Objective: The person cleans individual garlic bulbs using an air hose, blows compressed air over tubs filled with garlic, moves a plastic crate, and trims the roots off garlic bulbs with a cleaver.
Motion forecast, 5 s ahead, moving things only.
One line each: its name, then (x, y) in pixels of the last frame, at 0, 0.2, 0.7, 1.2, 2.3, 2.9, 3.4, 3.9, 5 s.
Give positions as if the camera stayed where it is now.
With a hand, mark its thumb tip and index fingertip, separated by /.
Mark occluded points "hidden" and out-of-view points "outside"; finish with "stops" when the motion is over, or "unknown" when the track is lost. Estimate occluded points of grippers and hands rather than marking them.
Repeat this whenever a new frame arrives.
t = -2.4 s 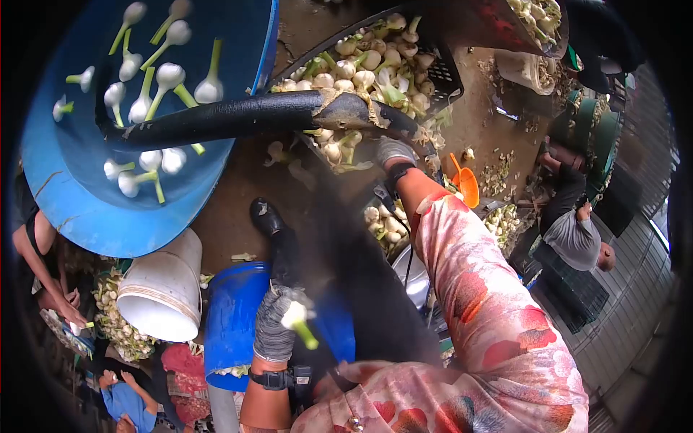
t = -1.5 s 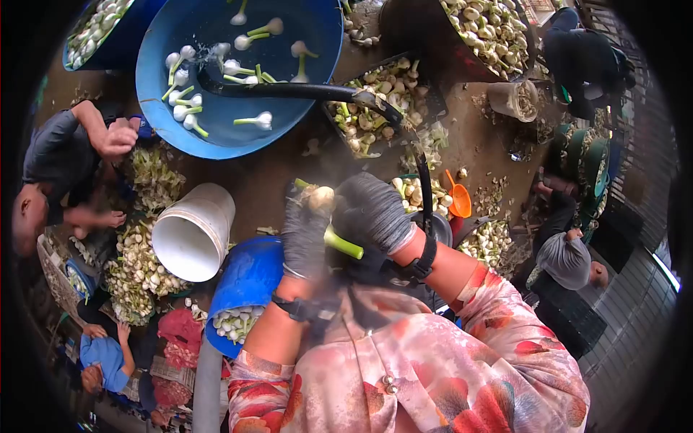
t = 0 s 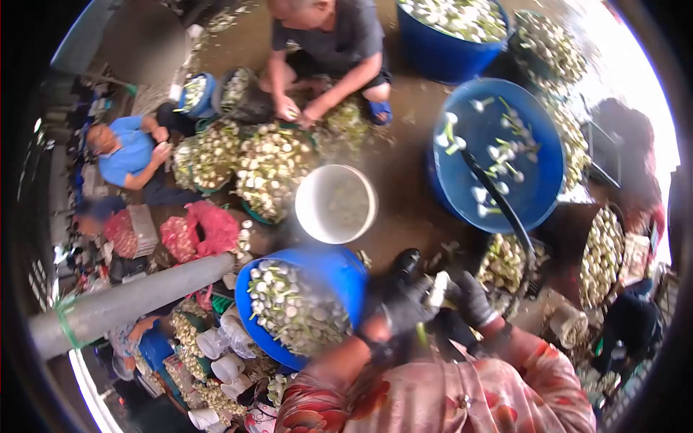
black hose with taped joint: (507, 211) (507, 211) (507, 211) (513, 218) (492, 335) (532, 399) (547, 389) (555, 349) (552, 373)
white garlic bulb with long green stalk: (419, 328) (410, 322) (391, 309) hidden hidden hidden hidden hidden hidden
garlic bulb with brownish skin: (439, 289) (417, 288) (398, 292) hidden hidden hidden hidden hidden hidden
left hand: (436, 304)/(440, 290) (421, 299)/(422, 282) (396, 290)/(398, 283) (336, 281)/(334, 273) (519, 222)/(514, 228) (589, 333)/(580, 338) (603, 327)/(598, 331) (604, 304)/(597, 308) (552, 377)/(547, 374)
right hand: (444, 291)/(444, 286) (433, 288)/(436, 285) (434, 290)/(437, 294) (520, 243)/(527, 239) (499, 396)/(509, 387) outside outside (535, 427)/(538, 425) (536, 418)/(534, 422)

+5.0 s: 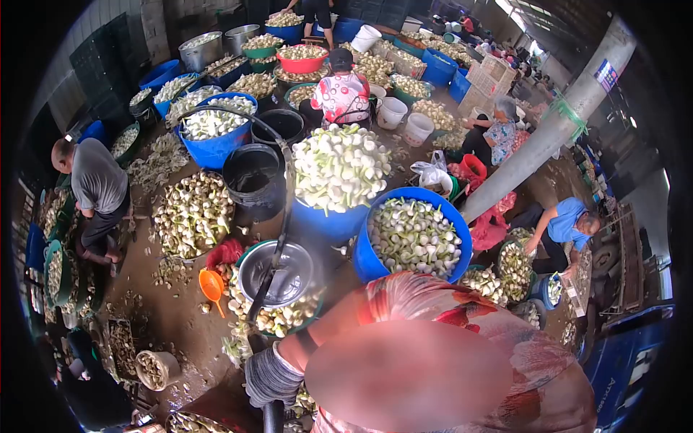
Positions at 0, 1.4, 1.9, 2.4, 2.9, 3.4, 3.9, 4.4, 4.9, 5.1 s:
black hose with taped joint: (275, 414) (296, 247) (336, 203) (390, 132) (416, 278) (361, 296) (304, 301) (214, 297) (131, 266) (118, 254)
left hand: (224, 391)/(233, 389) (260, 289)/(271, 289) (320, 225)/(329, 234) (394, 212)/(398, 225) (338, 265)/(349, 277) (267, 285)/(282, 286) (235, 305)/(247, 304) (179, 282)/(190, 284) (133, 242)/(139, 247) (122, 229)/(127, 237)
right hand: (292, 405)/(272, 395) (345, 237)/(334, 232) (366, 252)/(361, 241) (401, 245)/(393, 230) (451, 238)/(452, 229) (387, 248)/(379, 240) (301, 249)/(279, 252) (200, 252)/(179, 252) (122, 243)/(111, 227) (114, 231)/(106, 217)

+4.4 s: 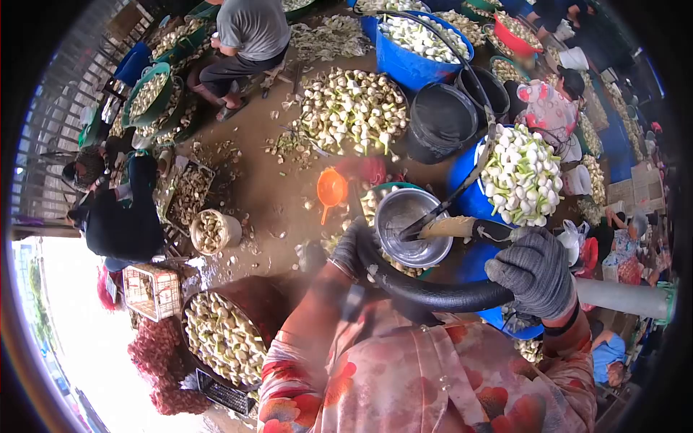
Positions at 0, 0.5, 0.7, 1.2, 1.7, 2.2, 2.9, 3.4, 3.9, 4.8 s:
black hose with taped joint: (444, 298) (323, 177) (305, 145) (310, 64) (302, 16) outside outside outside outside outside
left hand: (358, 213)/(374, 226) (305, 122)/(311, 132) (297, 99)/(300, 112) (326, 49)/(323, 60) (342, 2)/(340, 9) outside outside outside outside outside
right hand: (500, 275)/(490, 268) (353, 155)/(347, 120) (341, 123)/(333, 92) (334, 47)/(340, 34) (291, 17)/(298, 15) outside outside outside outside outside

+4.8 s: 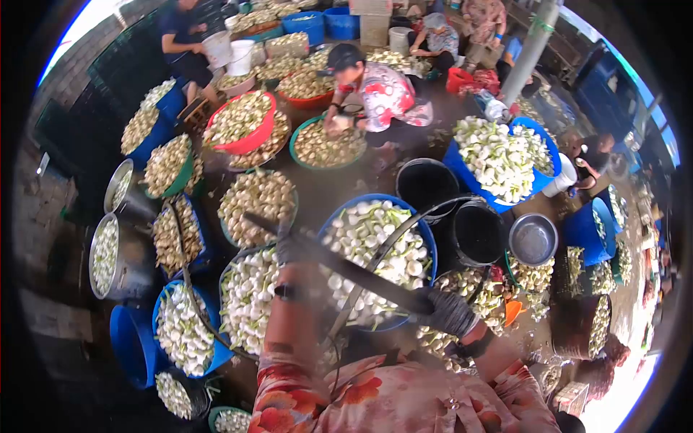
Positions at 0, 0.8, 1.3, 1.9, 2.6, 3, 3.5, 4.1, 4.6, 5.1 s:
black hose with taped joint: (363, 278) (375, 258) (423, 237) (461, 225) (471, 139) (398, 201) (436, 258) (484, 289) (499, 291) (528, 313)
left hand: (283, 218)/(293, 221) (290, 191)/(300, 201) (372, 172)/(387, 184) (387, 138)/(398, 146) (347, 150)/(353, 140) (234, 231)/(238, 226) (275, 209)/(281, 209) (354, 201)/(357, 211) (361, 212)/(353, 205) (384, 214)/(375, 203)
right hand: (412, 320)/(414, 294) (410, 296)/(414, 274) (448, 281)/(450, 252) (507, 281)/(511, 271) (530, 206)/(535, 200) (518, 201)/(523, 191) (550, 250)/(552, 245) (572, 290)/(573, 284) (588, 276)/(590, 270) (616, 281)/(618, 275)

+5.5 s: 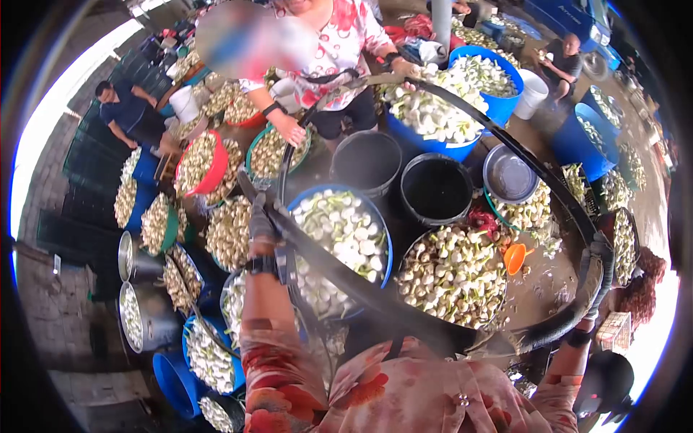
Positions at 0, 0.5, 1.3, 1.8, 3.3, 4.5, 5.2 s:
black hose with taped joint: (412, 323) (386, 321) (328, 254) (301, 237) (233, 168) (163, 205) (176, 247)
left hand: (260, 189)/(271, 198) (254, 191)/(263, 192) (251, 160)/(259, 162) (235, 157)/(241, 159) (203, 157)/(227, 151) (163, 218)/(177, 202) (213, 288)/(214, 274)
right hand: (602, 248)/(600, 239) (548, 257)/(555, 250) (477, 270)/(482, 262) (449, 253)/(454, 248) (247, 160)/(248, 159) (204, 240)/(207, 228) (160, 232)/(167, 237)

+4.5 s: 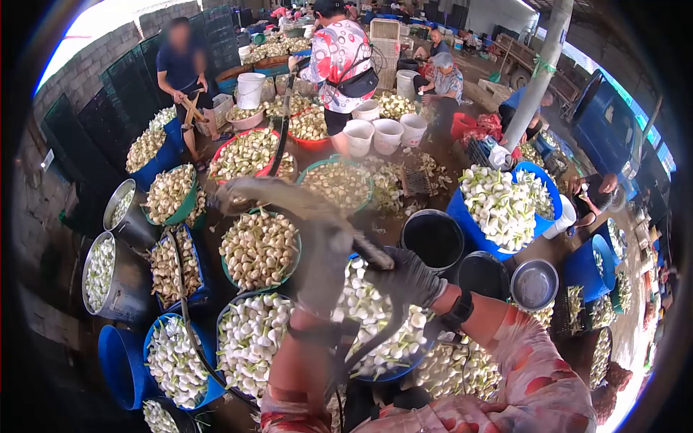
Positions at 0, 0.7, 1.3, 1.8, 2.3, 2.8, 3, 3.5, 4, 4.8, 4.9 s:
black hose with taped joint: (314, 208) (317, 276) (283, 324) (351, 319) (218, 269) (197, 258) (203, 236) (216, 253) (263, 289) (200, 249) (210, 257)
left hand: (331, 232)/(347, 218) (365, 347)/(352, 326) (315, 405)/(308, 371) (321, 400)/(307, 396) (266, 301)/(253, 291) (194, 264)/(209, 247) (241, 293)/(244, 274) (223, 264)/(217, 263) (300, 273)/(294, 264) (280, 426)/(275, 426) (280, 429)/(276, 428)
right hand: (362, 283)/(361, 267) (306, 247)/(290, 251) (295, 380)/(295, 381) (303, 233)/(265, 246) (298, 311)/(278, 272) (260, 317)/(257, 297) (221, 283)/(230, 274) (269, 285)/(266, 273) (290, 282)/(280, 281) (211, 224)/(207, 227) (216, 238)/(212, 241)

